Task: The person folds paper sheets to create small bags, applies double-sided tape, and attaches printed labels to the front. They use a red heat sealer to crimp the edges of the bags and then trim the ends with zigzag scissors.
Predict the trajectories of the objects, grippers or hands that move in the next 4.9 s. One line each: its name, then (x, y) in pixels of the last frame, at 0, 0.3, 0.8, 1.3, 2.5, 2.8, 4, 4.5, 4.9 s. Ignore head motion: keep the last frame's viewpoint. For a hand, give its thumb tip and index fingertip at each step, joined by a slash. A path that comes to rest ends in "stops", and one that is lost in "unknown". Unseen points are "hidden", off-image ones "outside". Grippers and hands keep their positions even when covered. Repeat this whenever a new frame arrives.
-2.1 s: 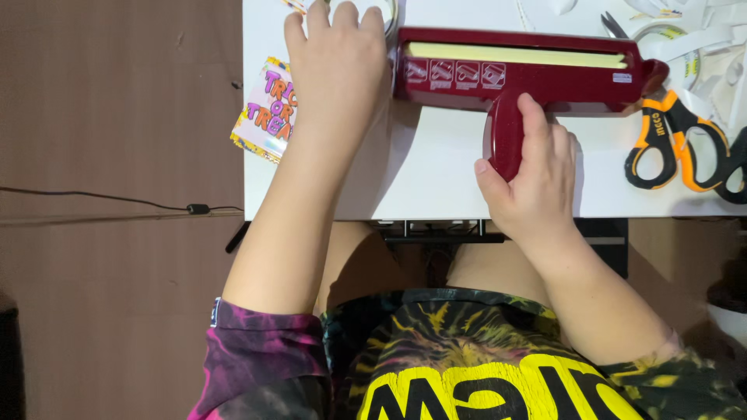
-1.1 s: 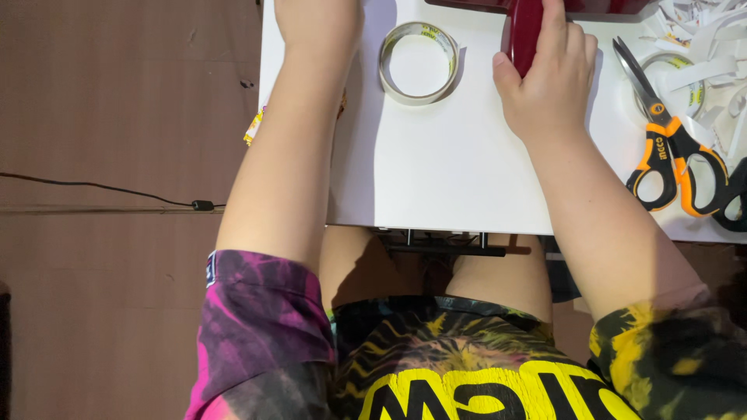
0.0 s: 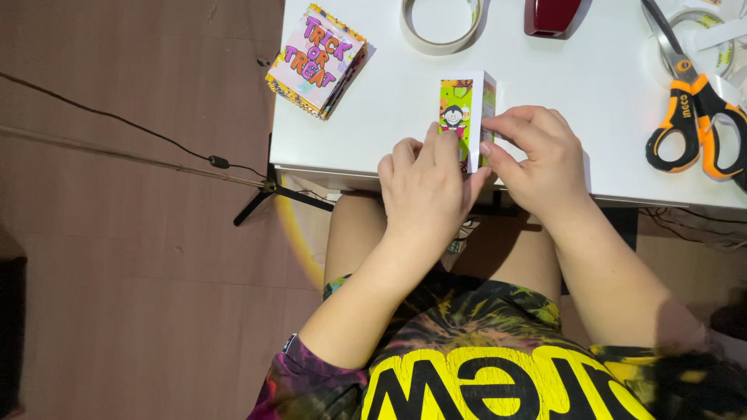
wide double-sided tape roll: (442, 15) (442, 15) (442, 15) (442, 15) (558, 94) (565, 113) (583, 121) (582, 113) (578, 116)
folded paper with green vampire print: (466, 120) (470, 125) (462, 135) (476, 129) (487, 109) (492, 105) (499, 114) (496, 120) (497, 121)
left hand: (484, 170)/(451, 144) (469, 166)/(439, 110) (441, 171)/(457, 140) (460, 174)/(469, 153) (497, 170)/(476, 112) (509, 157)/(497, 150) (479, 187)/(485, 173) stops
right hand: (483, 141)/(488, 122) (471, 156)/(495, 106) (468, 159)/(485, 112) (535, 129)/(545, 86) (564, 111)/(568, 112) (538, 152)/(541, 134) (522, 151)/(526, 147) stops

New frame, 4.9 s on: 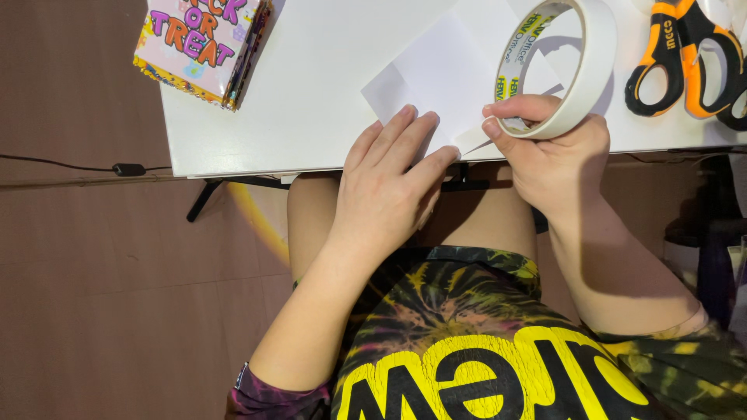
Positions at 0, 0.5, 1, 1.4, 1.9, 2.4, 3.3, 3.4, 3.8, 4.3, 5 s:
wide double-sided tape roll: (554, 68) (545, 68) (591, 45) (570, 51) (527, 52) (531, 47) (486, 78) (483, 77) (480, 89) (471, 83) (450, 89)
orange and black scissors: (677, 33) (677, 33) (677, 33) (677, 33) (677, 33) (677, 33) (664, 45) (668, 41) (617, 234) (531, 244) (514, 237)
left hand: (445, 168)/(451, 152) (438, 164)/(460, 144) (432, 154)/(457, 144) (437, 155)/(457, 146) (463, 161)/(457, 147) (472, 174)/(476, 125) (446, 115)/(460, 122) (448, 116)/(465, 122) (472, 126)/(475, 135) (452, 124)/(472, 120) (440, 130)/(441, 144)
right hand: (487, 116)/(492, 112) (487, 124)/(491, 112) (517, 99)/(528, 79) (506, 99)/(518, 78) (496, 102)/(501, 83) (502, 100)/(502, 80) (658, 83)/(684, 21) (664, 79)/(681, 18) (642, 288)/(559, 232) (558, 277)/(484, 253) (556, 257)/(474, 250)

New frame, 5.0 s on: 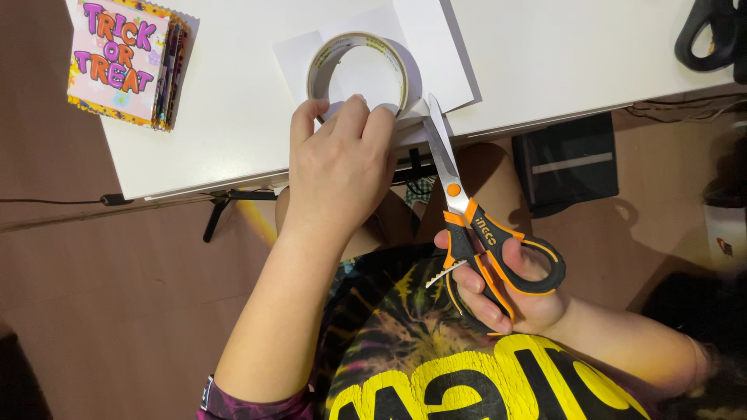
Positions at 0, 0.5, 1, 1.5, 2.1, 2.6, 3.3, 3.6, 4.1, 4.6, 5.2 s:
wide double-sided tape roll: (358, 82) (344, 80) (338, 83) (340, 85) (344, 86) (478, 96) outside outside outside outside outside
folded paper with green vampire print: (376, 70) (376, 70) (376, 70) (376, 70) (376, 70) (376, 70) (376, 70) (397, 95) (438, 105) (417, 102) (413, 100)
orange and black scissors: (469, 222) (483, 219) (634, 86) (586, 9) (596, 2) stops
left hand: (371, 124)/(371, 138) (369, 123)/(368, 130) (377, 133)/(402, 111) (387, 145)/(424, 117) (363, 111)/(372, 30) (393, 141)/(373, 96) (387, 72)/(366, 56) (386, 95)/(353, 42) (406, 111)/(397, 90) (379, 108)/(374, 96) (367, 125)/(372, 81)
right hand: (517, 237)/(439, 241) (525, 236)/(457, 238) (637, 134)/(652, 61) (612, 51)/outside (586, 60)/(582, 19) (456, 239)/(444, 87) (406, 48)/(409, 18) (422, 38)/(421, 10) (438, 29)/outside (409, 74)/(406, 50) (404, 73)/(402, 62)

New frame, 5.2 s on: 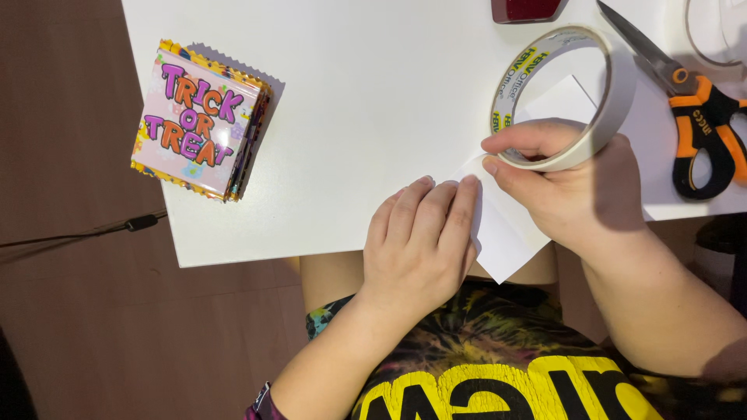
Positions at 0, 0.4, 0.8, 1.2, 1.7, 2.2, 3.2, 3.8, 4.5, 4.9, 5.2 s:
wide double-sided tape roll: (561, 98) (599, 79) (620, 51) (605, 53) (594, 51) (588, 55) (586, 61) (519, 89) (487, 121) (473, 121) (479, 124)
folded paper with green vampire print: (511, 204) (526, 197) (528, 190) (531, 183) (539, 190) (583, 221) (588, 235) (596, 258) (595, 269) stops
orange and black scissors: (698, 107) (698, 107) (698, 107) (698, 107) (698, 107) (698, 107) (698, 107) (693, 104) (677, 290) (575, 321) (576, 315)
left hand: (459, 225)/(470, 179) (463, 226)/(472, 167) (462, 225)/(474, 168) (461, 225)/(475, 166) (458, 218)/(477, 166) (585, 209)/(518, 112) (563, 215)/(517, 139) (522, 262)/(477, 197) (471, 167)/(498, 158) (465, 162)/(493, 153) (470, 164)/(496, 160)
right hand: (492, 158)/(490, 145) (518, 145)/(518, 118) (536, 119)/(550, 100) (533, 117)/(545, 104) (526, 113)/(538, 101) (524, 114)/(525, 98) (532, 114)/(520, 92) (706, 163)/(720, 115) (699, 351)/(640, 240) (582, 373)/(531, 296) (624, 348)/(515, 289)

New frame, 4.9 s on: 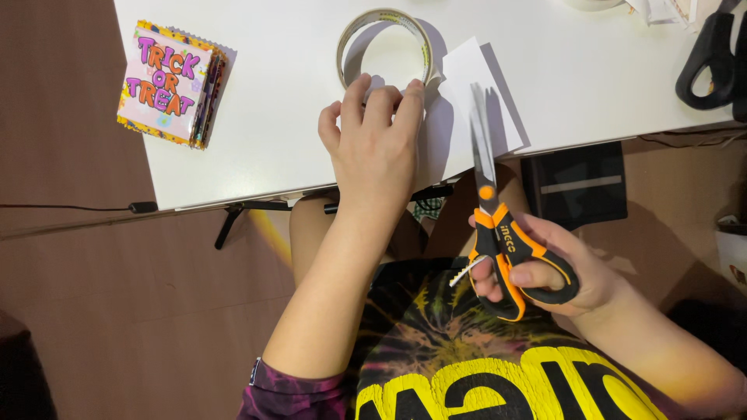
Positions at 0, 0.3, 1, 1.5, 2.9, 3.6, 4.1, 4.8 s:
wide double-sided tape roll: (384, 56) (386, 55) (387, 52) (382, 56) (334, 24) (305, 28) stops
folded paper with green vampire print: (444, 114) (444, 114) (444, 114) (444, 114) (444, 114) (419, 131) (421, 128) (419, 116)
orange and black scissors: (496, 224) (488, 211) (482, 180) (493, 183) (592, 47) (578, 50) stops
left hand: (393, 101)/(412, 88) (395, 100)/(413, 91) (390, 99)/(411, 98) (381, 107)/(409, 83) (351, 63)/(379, 30) (465, 148)/(482, 129) (463, 175)/(435, 126) (434, 176)/(401, 129)
right hand: (511, 275)/(473, 223) (537, 239)/(458, 219) (515, 201)/(458, 189) (529, 208)/(471, 188) (603, 87)/(600, 36) (556, 18)/(559, 11) (490, 117)/(490, 76) (454, 128)/(455, 100)

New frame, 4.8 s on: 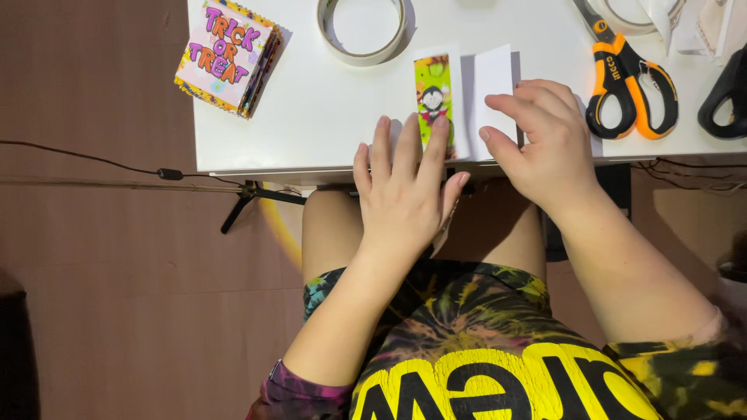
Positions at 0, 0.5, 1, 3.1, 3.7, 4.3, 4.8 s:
folded paper with green vampire print: (462, 105) (469, 103) (445, 107) (424, 102) stops
thin double-sided tape roll: (630, 9) (630, 9) (630, 9) outside (510, 12) (545, 96) (525, 93)
left hand: (465, 167)/(440, 118) (414, 131)/(431, 94) (437, 145)/(396, 55) (387, 142)/(391, 143) (520, 105)/(500, 59) (476, 142)/(477, 106) (456, 159)/(454, 154)
right hand: (486, 127)/(491, 100) (485, 138)/(490, 109) (452, 128)/(423, 89) outside (521, 87)/(526, 95) (512, 159)/(503, 139) (497, 144)/(513, 100)

